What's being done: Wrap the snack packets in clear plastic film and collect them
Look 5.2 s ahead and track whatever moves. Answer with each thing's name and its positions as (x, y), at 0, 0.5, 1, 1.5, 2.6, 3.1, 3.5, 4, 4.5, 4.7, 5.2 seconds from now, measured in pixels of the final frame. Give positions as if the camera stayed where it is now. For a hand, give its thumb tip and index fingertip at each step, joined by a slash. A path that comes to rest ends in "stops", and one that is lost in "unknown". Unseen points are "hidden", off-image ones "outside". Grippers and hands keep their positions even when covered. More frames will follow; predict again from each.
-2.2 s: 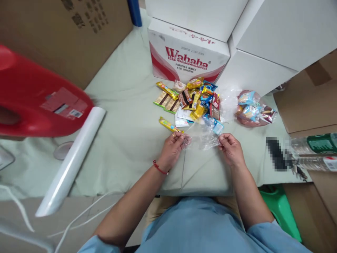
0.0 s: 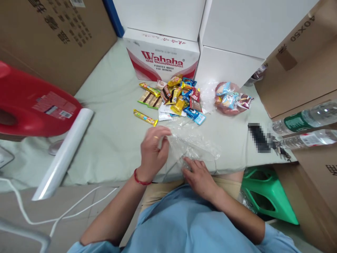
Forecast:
clear plastic film sheet: (191, 144) (187, 151) (188, 150) (185, 149) stops
yellow snack packet with barcode: (174, 96) (174, 96) (174, 96) (174, 96) (174, 96) (174, 96) (174, 96) (174, 96) (182, 121) (181, 139) (186, 140)
left hand: (170, 138)/(173, 135) (180, 139)/(182, 133) (176, 154)/(175, 137) (171, 155)/(172, 140) (170, 155)/(172, 141) (170, 154)/(172, 141) (170, 155)/(171, 142) (170, 155)/(172, 142) (170, 155)/(172, 142) (170, 155)/(172, 142) (172, 158)/(169, 136)
right hand: (187, 175)/(182, 172) (201, 191)/(194, 190) (210, 138)/(210, 143) (225, 111)/(228, 108) (213, 96)/(209, 91) (197, 93)/(196, 90) (195, 106)/(192, 105) (178, 89)/(180, 89) (185, 126)/(178, 123) (178, 157)/(166, 147) (188, 145)/(183, 135)

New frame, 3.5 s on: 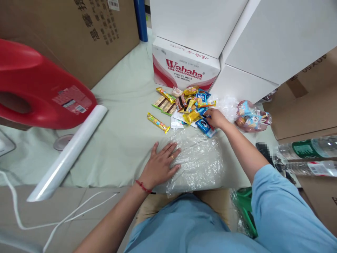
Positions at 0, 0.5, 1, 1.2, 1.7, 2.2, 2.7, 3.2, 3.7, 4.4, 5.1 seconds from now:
clear plastic film sheet: (195, 159) (195, 159) (195, 159) (195, 159) (195, 159) (195, 159) (190, 162) (188, 149) (186, 148) (183, 148) (188, 150)
yellow snack packet with barcode: (191, 105) (191, 105) (198, 133) (192, 150) (196, 152) (189, 157) (189, 157) (189, 157) (189, 157) (183, 154) (189, 156)
left hand: (179, 165)/(182, 151) (179, 165)/(182, 151) (179, 165)/(182, 151) (179, 165)/(182, 151) (180, 168)/(180, 145) (168, 168)/(177, 152) (167, 180)/(170, 175) (164, 150)/(161, 155) (168, 149)/(156, 138) (163, 139)/(162, 139) (183, 158)/(185, 151)
right hand: (208, 118)/(203, 116) (193, 99)/(194, 98) (200, 139)/(193, 134) (187, 168)/(177, 157) (199, 157)/(196, 147) (211, 177)/(212, 156) (221, 177)/(216, 175) (213, 140)/(210, 141) (190, 139)/(190, 129) (187, 155)/(181, 157) (194, 137)/(190, 130)

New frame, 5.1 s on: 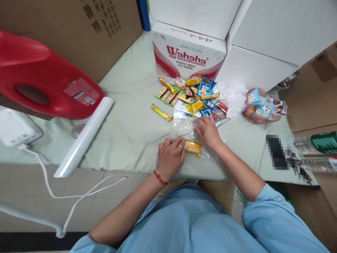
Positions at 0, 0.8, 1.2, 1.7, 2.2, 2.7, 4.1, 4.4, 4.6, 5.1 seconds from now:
clear plastic film sheet: (191, 141) (183, 145) (185, 145) (195, 150) (193, 150) (179, 144) (258, 93) (260, 93) stops
yellow snack packet with barcode: (191, 147) (185, 145) (184, 145) (191, 147) (190, 147) (178, 144) (258, 93) (260, 93) stops
left hand: (184, 148)/(186, 141) (160, 131)/(160, 127) (177, 143)/(179, 143) (189, 162)/(195, 149) (188, 161)/(196, 148) (169, 165)/(176, 159) (166, 152)/(170, 149) stops
right hand: (195, 127)/(192, 121) (191, 155)/(179, 149) (188, 154)/(179, 151) (207, 164)/(200, 159) (206, 152)/(208, 153) (172, 151)/(179, 145) (265, 87)/(268, 87) (257, 93)/(256, 93) (259, 95)/(256, 96) (236, 114)/(236, 115)

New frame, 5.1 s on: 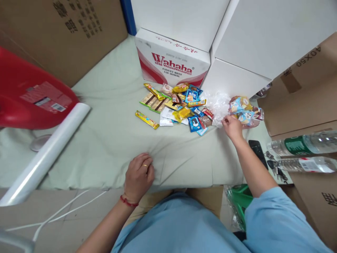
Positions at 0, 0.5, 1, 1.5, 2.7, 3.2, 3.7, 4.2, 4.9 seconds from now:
clear plastic film sheet: (220, 118) (212, 140) (197, 140) (191, 138) (201, 139) (196, 162) (193, 167) (183, 158) (184, 158)
left hand: (149, 164)/(154, 161) (193, 148)/(190, 129) (189, 144)/(185, 144) (177, 134)/(174, 136) (176, 137)/(181, 136) (195, 198)/(200, 189) (187, 160)/(184, 161) (158, 152)/(152, 147) (168, 160)/(167, 143)
right hand: (222, 121)/(222, 122) (201, 151)/(201, 147) (193, 148)/(196, 149) (201, 150)/(203, 151) (224, 146)/(227, 144) (196, 163)/(200, 149) (201, 157)/(197, 155) (213, 149)/(209, 147) (223, 167)/(220, 167)

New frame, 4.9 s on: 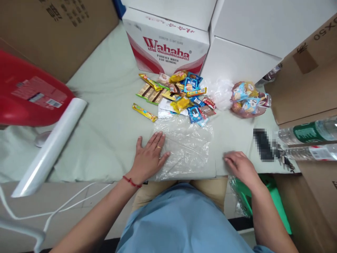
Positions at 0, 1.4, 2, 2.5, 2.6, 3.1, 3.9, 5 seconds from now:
clear plastic film sheet: (184, 148) (184, 148) (184, 148) (184, 148) (184, 148) (179, 141) (183, 151) (179, 143)
yellow snack packet: (181, 105) (178, 104) (184, 146) (190, 147) (190, 147) (190, 147) (184, 147) (182, 146)
left hand: (168, 152)/(167, 135) (170, 159)/(166, 140) (169, 160)/(162, 138) (159, 171)/(165, 168) (160, 167)/(164, 166) (158, 154)/(159, 137) (148, 172)/(164, 157) (151, 158)/(156, 158)
right hand: (225, 158)/(222, 158) (182, 107)/(178, 99) (187, 151)/(185, 136) (211, 171)/(207, 168) (212, 169)/(207, 168) (201, 132)/(203, 135) (189, 149)/(183, 141) (209, 156)/(205, 156)

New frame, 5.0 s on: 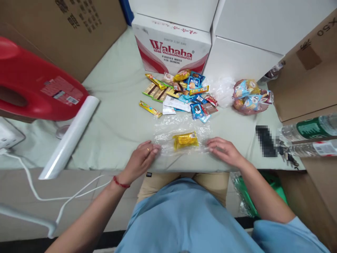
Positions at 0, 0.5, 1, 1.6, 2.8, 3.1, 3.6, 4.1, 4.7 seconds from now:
clear plastic film sheet: (183, 138) (179, 134) (188, 134) (185, 135) (191, 136) (190, 138) (188, 137) (175, 138) (228, 117)
yellow snack packet: (186, 141) (186, 141) (186, 140) (185, 139) (186, 136) (185, 137) (184, 137) (174, 138) (228, 117)
left hand: (156, 150)/(161, 151) (154, 130)/(153, 138) (180, 152)/(188, 143) (174, 141)/(175, 137) (189, 144)/(185, 134) (187, 148)/(189, 136) (184, 147)/(188, 137) (160, 155)/(164, 145) (157, 150)/(161, 146)
right hand: (211, 149)/(207, 150) (196, 131)/(190, 128) (182, 141)/(178, 140) (184, 122)/(184, 112) (189, 152)/(181, 146) (204, 143)/(197, 141) (198, 134)/(200, 136) (167, 146)/(175, 135) (243, 112)/(237, 108)

